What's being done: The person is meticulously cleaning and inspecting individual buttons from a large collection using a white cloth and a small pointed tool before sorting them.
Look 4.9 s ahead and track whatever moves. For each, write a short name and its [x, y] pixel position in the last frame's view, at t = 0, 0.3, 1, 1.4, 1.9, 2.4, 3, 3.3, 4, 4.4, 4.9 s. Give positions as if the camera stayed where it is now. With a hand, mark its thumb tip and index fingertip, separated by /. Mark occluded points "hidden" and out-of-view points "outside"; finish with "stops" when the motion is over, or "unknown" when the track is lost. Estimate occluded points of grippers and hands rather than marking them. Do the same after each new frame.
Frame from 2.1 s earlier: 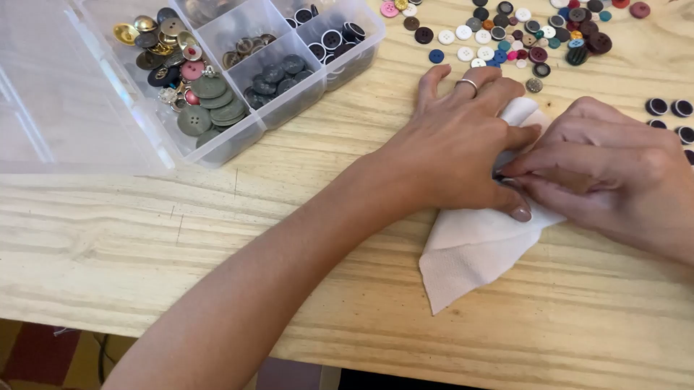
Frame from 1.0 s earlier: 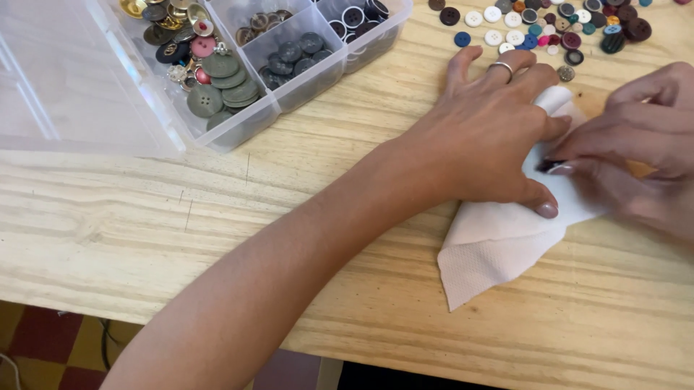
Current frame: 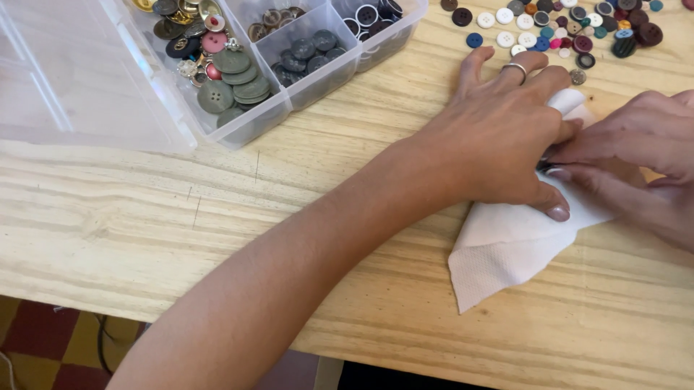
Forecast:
black button with white rim: [545, 165] [584, 168] [550, 158] [558, 166] outside outside stops
left hand: [567, 221]/[562, 148] [566, 223]/[570, 144] [560, 221]/[565, 148] [560, 223]/[569, 145] [547, 219]/[567, 130] [543, 217]/[568, 130] [564, 221]/[581, 129] [573, 221]/[585, 129] [553, 133]/[533, 115] [564, 123]/[530, 109] [557, 93]/[515, 107]
right hand: [563, 177]/[554, 162] [599, 181]/[592, 164] [571, 175]/[552, 163] [568, 176]/[559, 168] outside [685, 86]/[685, 75] outside/[689, 30] outside outside outside outside

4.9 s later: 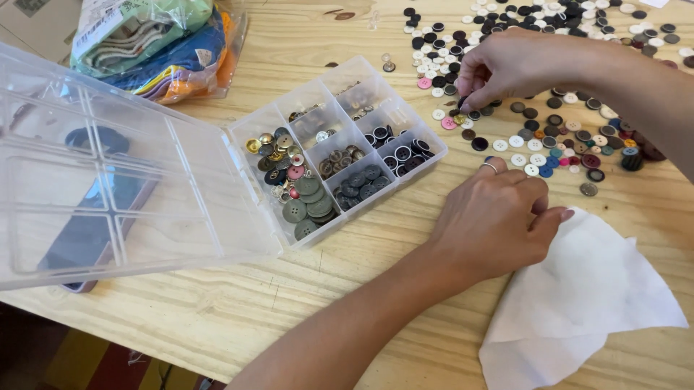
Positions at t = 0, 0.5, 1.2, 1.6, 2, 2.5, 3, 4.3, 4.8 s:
white cloth: [575, 298] [575, 298] [544, 325] [547, 321] [544, 327] [542, 323] [594, 316] [564, 296] [553, 286]
black button with white rim: [463, 103] [558, 275] [541, 285] [541, 280] [540, 276] [539, 271] hidden hidden [554, 225]
left hand: [563, 214]/[531, 220] [554, 220]/[534, 225] [522, 219]/[533, 236] [522, 227]/[536, 238] [520, 225]/[535, 238] [559, 223]/[564, 221] [573, 221]/[588, 240] [552, 223]/[557, 228] [547, 236]/[556, 215]
right hand: [466, 111]/[467, 102] [575, 289]/[562, 276] [581, 323]/[554, 291] [551, 287]/[550, 257] [552, 306]/[546, 260] [553, 289]/[555, 266] [603, 249]/[585, 227] [585, 226]/[572, 218] [584, 234]/[582, 193]

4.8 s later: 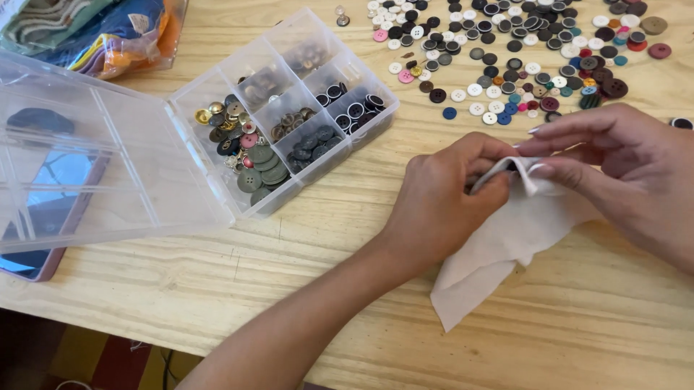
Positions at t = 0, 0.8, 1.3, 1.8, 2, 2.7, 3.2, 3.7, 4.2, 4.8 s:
black button with white rim: [512, 168] hidden hidden hidden [518, 188] [513, 188] [510, 187] [511, 186] [514, 181] [519, 175]
left hand: [504, 179]/[514, 158] [512, 199]/[533, 153] [507, 189]/[518, 136] [508, 194]/[527, 143] [496, 204]/[534, 151] [504, 208]/[537, 151] [504, 192]/[528, 184] [505, 194]/[524, 183] [504, 185]/[513, 167] [507, 190]/[519, 177]
right hand: [540, 174]/[539, 133] [532, 188]/[532, 179] [538, 176]/[525, 160] [539, 178]/[519, 171] [527, 195]/[521, 188] [525, 200]/[535, 181] [528, 200]/[528, 184] [529, 192]/[529, 180] [545, 176]/[526, 166] [538, 184]/[526, 172]

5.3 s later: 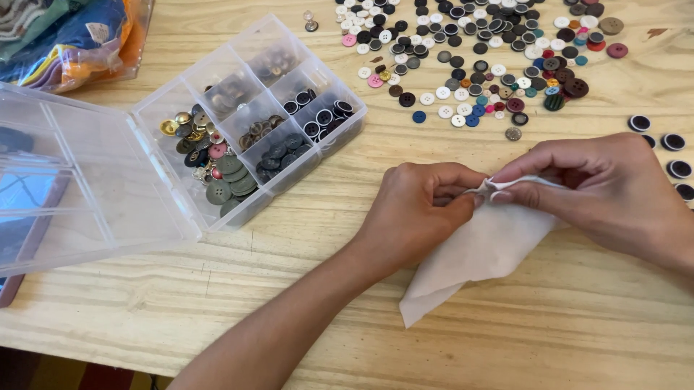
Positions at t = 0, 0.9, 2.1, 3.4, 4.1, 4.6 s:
white cloth: [479, 241] [481, 231] [488, 242] [491, 233] [500, 227] [505, 233]
black button with white rim: [485, 188] [492, 181] [485, 175] hidden hidden hidden
left hand: [476, 198]/[494, 189] [483, 187]/[484, 180] [491, 191]/[477, 188] [483, 202]/[515, 132] [491, 203]/[499, 146] [495, 208]/[501, 145]
right hand: [502, 193]/[493, 183] [502, 175]/[493, 148] [497, 173]/[495, 166] [502, 169]/[481, 146] [516, 163]/[501, 160] [502, 167]/[491, 167]

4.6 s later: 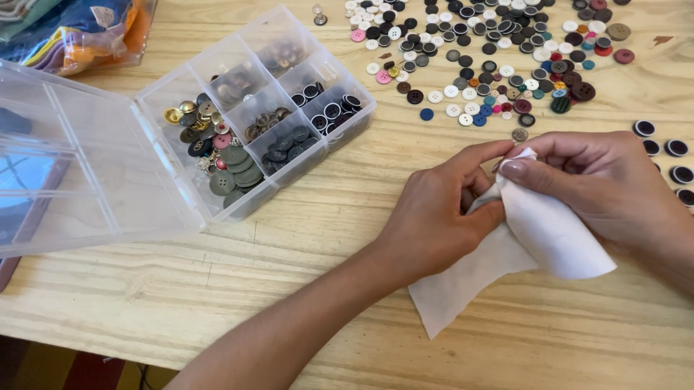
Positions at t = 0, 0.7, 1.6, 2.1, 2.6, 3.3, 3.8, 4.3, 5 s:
white cloth: [512, 233] [499, 229] [516, 231] [498, 233] [507, 245] [500, 234] [496, 237] [496, 235] [503, 238]
left hand: [504, 207]/[511, 144] [500, 192]/[492, 137] [497, 197]/[500, 149] [497, 196]/[499, 150] [508, 210]/[512, 160] [497, 201]/[498, 152] [502, 205]/[503, 162] [505, 202]/[507, 173] [505, 211]/[505, 185]
right hand: [510, 167]/[499, 167] [521, 179]/[508, 161] [525, 181]/[513, 169] [521, 187]/[500, 172] [520, 185]/[502, 193] [524, 182]/[516, 169] [518, 182]/[501, 173] [510, 184]/[497, 170] [512, 186]/[504, 173]

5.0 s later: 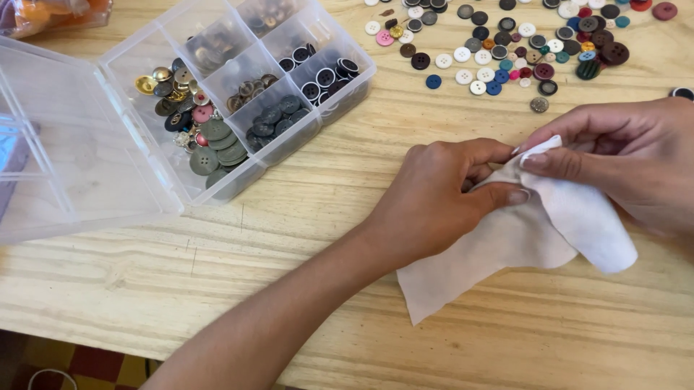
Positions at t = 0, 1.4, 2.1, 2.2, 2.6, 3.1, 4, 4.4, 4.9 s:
black button with white rim: hidden [519, 173] [542, 168] [512, 197] [513, 197] [539, 166] [506, 199] [515, 190] [493, 204]
left hand: [525, 192]/[525, 162] [505, 196]/[485, 139] [524, 237]/[492, 182] [520, 236]/[493, 183] [520, 235]/[493, 180] [524, 237]/[490, 186] [520, 236]/[497, 183] [521, 244]/[499, 182] [510, 257]/[482, 192]
right hand: [531, 163]/[523, 148] [525, 172]/[517, 153] [557, 171]/[537, 157] [526, 205]/[512, 191] [531, 203]/[511, 190] [554, 171]/[538, 162] [523, 184]/[509, 197] [534, 186]/[508, 184] [518, 198]/[495, 201]

